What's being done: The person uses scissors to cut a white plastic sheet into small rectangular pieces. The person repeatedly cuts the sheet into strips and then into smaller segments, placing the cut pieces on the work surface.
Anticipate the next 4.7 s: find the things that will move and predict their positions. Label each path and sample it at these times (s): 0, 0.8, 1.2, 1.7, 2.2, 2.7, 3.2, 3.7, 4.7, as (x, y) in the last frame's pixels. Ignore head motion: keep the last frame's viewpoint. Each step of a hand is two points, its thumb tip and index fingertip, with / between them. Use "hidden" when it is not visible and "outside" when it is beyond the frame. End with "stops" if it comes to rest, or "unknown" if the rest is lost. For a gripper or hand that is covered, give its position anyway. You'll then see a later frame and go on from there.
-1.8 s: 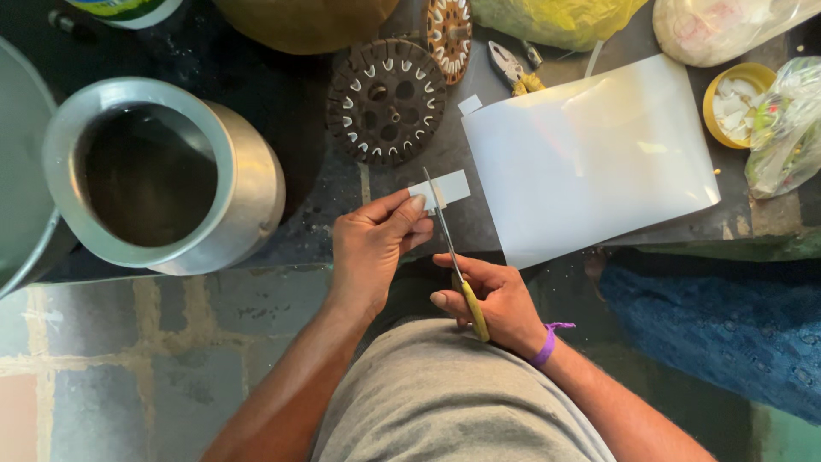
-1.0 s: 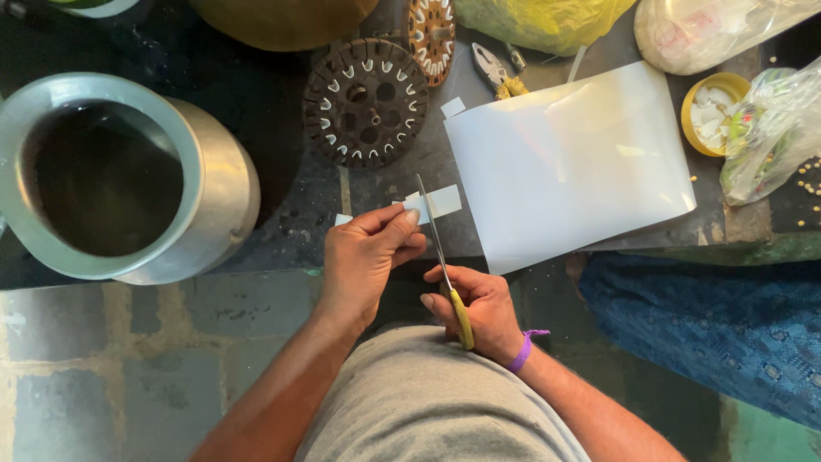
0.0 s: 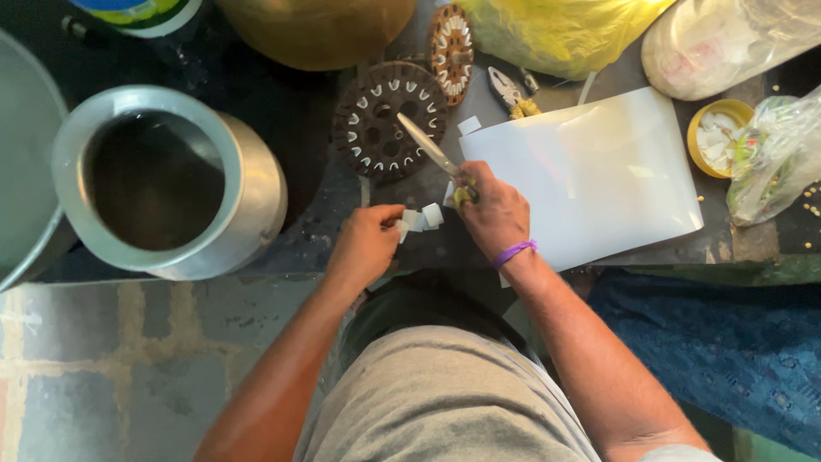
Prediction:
yellow-handled scissors: (446, 164) (495, 217) (491, 230) (494, 222) (501, 220) (501, 218) (467, 290) (443, 298) (444, 290)
small white plastic square: (400, 228) (439, 266) (448, 269) (458, 262) (461, 260) (452, 255) (418, 227) stops
small white plastic rectangle: (450, 194) (450, 260) (457, 262) (465, 255) (469, 253) (462, 249) (433, 225) stops
left hand: (397, 227)/(401, 207) (436, 269)/(434, 255) (447, 270)/(447, 259) (453, 267)/(458, 260) (458, 268)/(462, 256) (447, 261)/(452, 254) (410, 231)/(415, 227) (416, 230)/(421, 226) (417, 233)/(421, 232)
right hand: (458, 193)/(464, 170) (466, 256)/(473, 230) (467, 272)/(468, 243) (474, 262)/(471, 236) (476, 264)/(475, 233) (472, 261)/(475, 233) (445, 323)/(444, 295) (419, 327)/(423, 299) (427, 312)/(429, 299)

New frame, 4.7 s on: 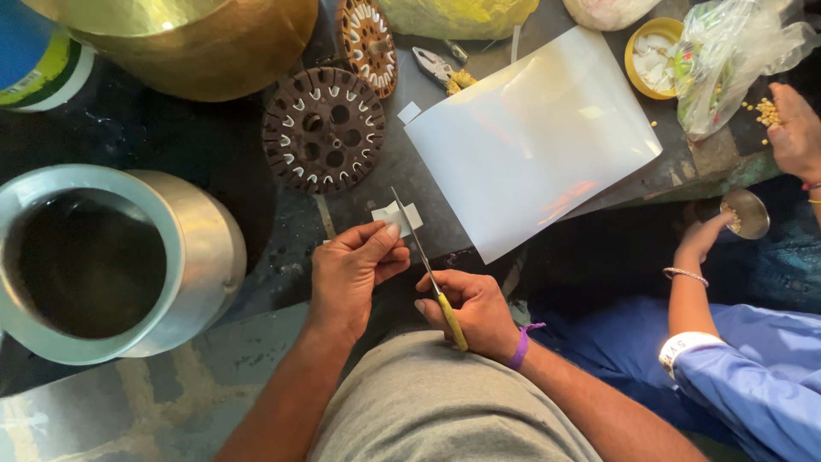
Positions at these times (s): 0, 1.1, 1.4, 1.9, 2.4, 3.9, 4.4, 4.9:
yellow-handled scissors: (434, 280) (471, 158) (544, 262) (515, 280) (542, 249) (521, 234) (518, 236) (509, 229)
large white plastic sheet: (532, 141) (532, 141) (532, 141) (532, 141) (532, 141) (514, 137) (503, 139) (505, 141)
small white plastic square: (394, 221) hidden hidden hidden hidden (444, 250) (450, 247) (457, 245)
small white plastic rectangle: (404, 218) (337, 246) (322, 250) stops
left hand: (390, 230)/(396, 227) (339, 253)/(317, 211) (365, 267)/(357, 235) (386, 294)/(386, 270) (389, 290)/(388, 270) (437, 250)/(439, 243) (452, 248)/(442, 233) (456, 242)/(455, 236)
right hand: (421, 307)/(421, 293) (449, 190)/(478, 173) (510, 281)/(537, 266) (484, 304)/(504, 286) (500, 253)/(522, 246) (487, 237)/(502, 226) (481, 243)/(489, 230) (470, 246)/(482, 224)

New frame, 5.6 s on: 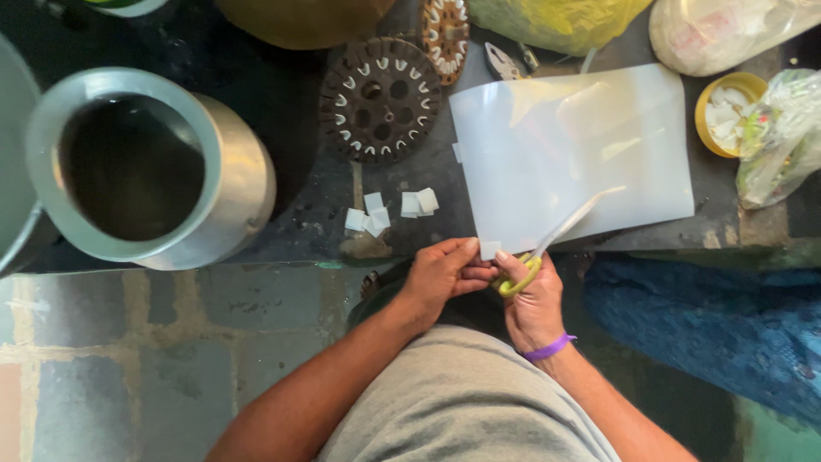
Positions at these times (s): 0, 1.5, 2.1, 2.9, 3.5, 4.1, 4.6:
yellow-handled scissors: (543, 248) (541, 341) (497, 310) (495, 309) (494, 299) (508, 296) (507, 299)
small white plastic square: (490, 250) (480, 249) (478, 250) (479, 250) (480, 252) (423, 159) (423, 159)
left hand: (471, 241)/(487, 247) (473, 253)/(473, 252) (468, 253)/(466, 253) (469, 255)/(468, 256) (470, 256)/(470, 256) (470, 210)/(452, 202) (488, 243)/(476, 198)
right hand: (505, 255)/(510, 241) (524, 361)/(522, 340) (486, 334)/(481, 307) (480, 331)/(476, 313) (479, 322)/(477, 307) (495, 319)/(488, 305) (493, 320)/(488, 308)

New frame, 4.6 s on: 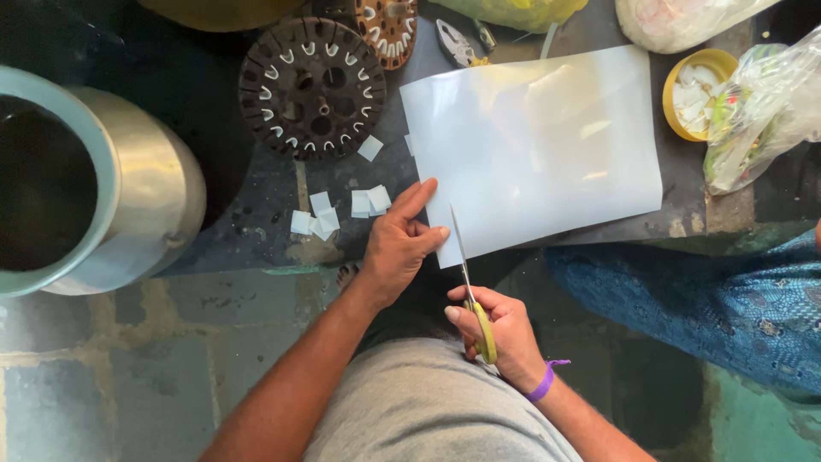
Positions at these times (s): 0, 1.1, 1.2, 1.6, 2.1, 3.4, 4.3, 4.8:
yellow-handled scissors: (468, 290) (469, 273) (470, 273) (469, 265) (469, 269) (465, 237) (459, 214) (458, 209)
left hand: (446, 233)/(435, 183) (450, 231)/(438, 181) (444, 221)/(437, 181) (448, 217)/(434, 158) (446, 218)/(433, 154) (437, 189)/(423, 127) (434, 169)/(418, 114) (436, 172)/(418, 117)
right hand: (452, 313)/(449, 299) (452, 296)/(450, 290) (452, 297)/(450, 291) (449, 286)/(448, 286) (451, 288)/(445, 281) (449, 256)/(442, 256) (440, 235)/(434, 234) (446, 229)/(436, 221)

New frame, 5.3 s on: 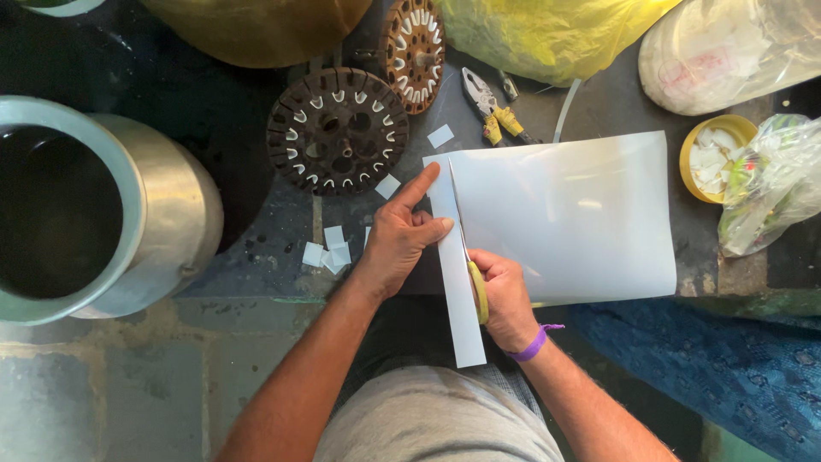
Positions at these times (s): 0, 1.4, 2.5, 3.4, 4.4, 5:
yellow-handled scissors: (466, 250) (508, 192) (530, 337) (495, 269) (466, 271) (468, 266)
large white plastic sheet: (562, 221) (550, 200) stops
long white plastic strip: (454, 262) (417, 277) (487, 293) (479, 234) (456, 260) (459, 256)
small white plastic square: (387, 186) (387, 186) (426, 220) (387, 304) (391, 280) (394, 276)
left hand: (451, 225)/(437, 167) (418, 256)/(378, 167) (445, 243)/(423, 236) (391, 317)/(395, 305) (394, 287)/(391, 260) (393, 284)/(405, 276)
right hand: (453, 272)/(445, 257) (461, 230)/(475, 204) (468, 343)/(494, 317) (439, 279)/(460, 252) (413, 293)/(427, 268) (415, 288)/(434, 258)

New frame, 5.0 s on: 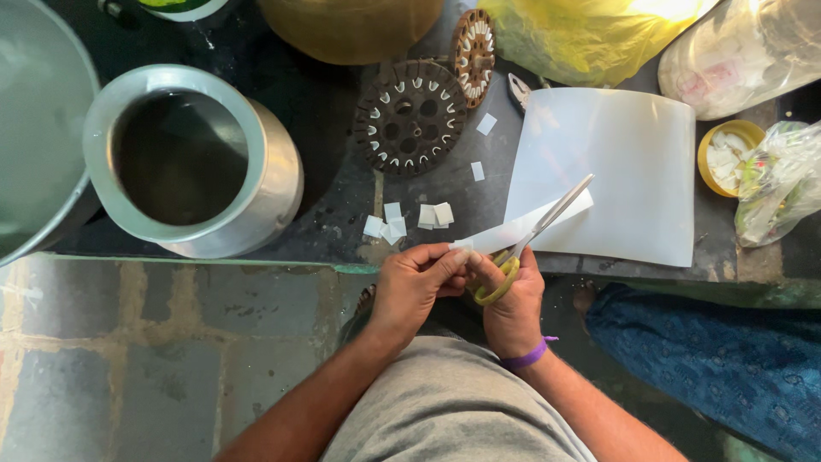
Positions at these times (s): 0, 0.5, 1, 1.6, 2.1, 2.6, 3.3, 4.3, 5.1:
yellow-handled scissors: (526, 240) (532, 238) (530, 238) (512, 319) (465, 296) (462, 298) (494, 257) (507, 307) (527, 283)
long white plastic strip: (522, 227) (525, 223) (523, 224) (516, 215) (519, 219) (518, 219) (533, 216) (530, 258) (528, 227)
small white plastic square: (459, 248) (463, 244) (461, 244) (438, 236) (440, 238) (439, 239) (411, 255) hidden (473, 283)
left hand: (458, 255)/(466, 251) (462, 252)/(473, 247) (458, 253)/(471, 247) (436, 240)/(443, 242) (438, 241)/(440, 240) (437, 244)/(439, 242) (410, 259)/(405, 251) (343, 260)/(363, 217) (473, 280)/(477, 266)
right hand: (479, 259)/(493, 235) (484, 255)/(498, 236) (482, 254)/(498, 237) (487, 333)/(490, 304) (451, 324)/(444, 296) (449, 326)/(446, 306) (479, 274)/(502, 239) (512, 284)/(515, 278) (487, 280)/(524, 250)

